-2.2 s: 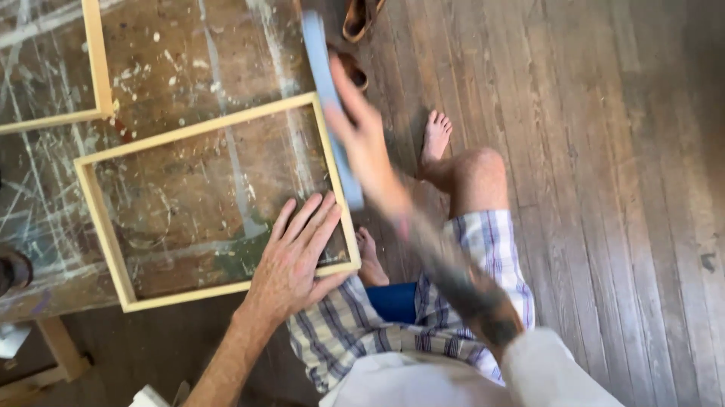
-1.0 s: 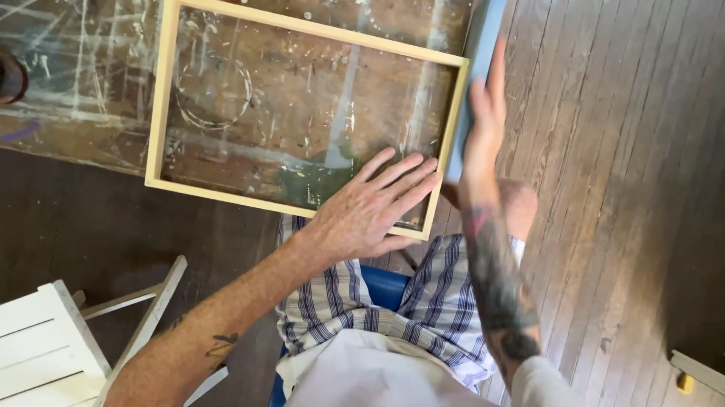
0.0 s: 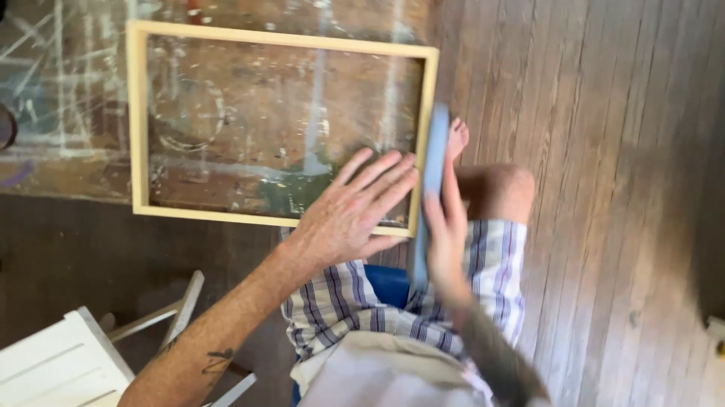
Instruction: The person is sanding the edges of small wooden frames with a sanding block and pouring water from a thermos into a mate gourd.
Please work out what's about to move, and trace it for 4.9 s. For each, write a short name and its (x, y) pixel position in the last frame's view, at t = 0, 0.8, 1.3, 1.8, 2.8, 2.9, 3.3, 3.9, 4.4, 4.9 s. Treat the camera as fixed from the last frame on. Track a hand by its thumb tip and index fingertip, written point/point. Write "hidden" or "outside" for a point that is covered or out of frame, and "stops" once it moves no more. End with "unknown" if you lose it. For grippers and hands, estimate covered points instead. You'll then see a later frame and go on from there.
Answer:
rectangular light wooden frame: (280, 129) (311, 129) (319, 132) (318, 137) (320, 132) (321, 132) (314, 137) stops
long blue sanding block: (431, 194) (429, 194) (424, 238) (425, 229) (432, 152) (442, 119) (429, 118) (496, 271) (496, 273) (500, 267)
left hand: (407, 240)/(416, 172) (400, 239)/(407, 173) (406, 241)/(407, 172) (404, 239)/(406, 172) (404, 240)/(407, 172) (402, 237)/(408, 174) (400, 239)/(405, 174) (386, 230)/(416, 218) (408, 124)/(402, 120) (398, 254)/(416, 188)
right hand: (428, 185)/(449, 146) (434, 190)/(449, 148) (420, 228)/(439, 186) (424, 227)/(438, 184) (428, 172)/(448, 128) (438, 130)/(457, 83) (428, 123)/(447, 82) (498, 281)/(512, 246) (500, 279)/(514, 247) (507, 274)/(519, 244)

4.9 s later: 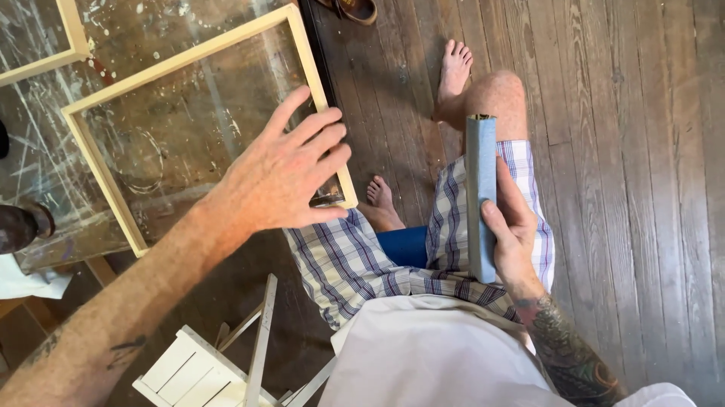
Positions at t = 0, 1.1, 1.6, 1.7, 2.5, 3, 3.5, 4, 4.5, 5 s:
rectangular light wooden frame: (213, 141) (213, 141) (232, 156) (254, 125) (202, 99) (216, 101) (214, 104) (215, 113) (218, 112) (213, 107)
long blue sanding block: (481, 199) (492, 198) (486, 190) (475, 188) (412, 195) (407, 191) (339, 153) (354, 211) (348, 201) (350, 204)
left hand: (350, 221)/(346, 148) (228, 8)/outside (195, 76)/(187, 71) (168, 76)/(164, 77) (320, 207)/(309, 165) (332, 209)/(337, 196) (343, 205)/(319, 138) (347, 201)/(317, 130) (344, 206)/(318, 134) (341, 205)/(316, 136)
right hand: (488, 205)/(501, 165) (498, 200)/(513, 159) (491, 187)/(510, 144) (481, 186)/(500, 142) (416, 192)/(427, 145) (414, 185)/(421, 142) (336, 154)/(343, 104) (348, 210)/(365, 158) (341, 194)/(353, 141) (343, 197)/(352, 144)

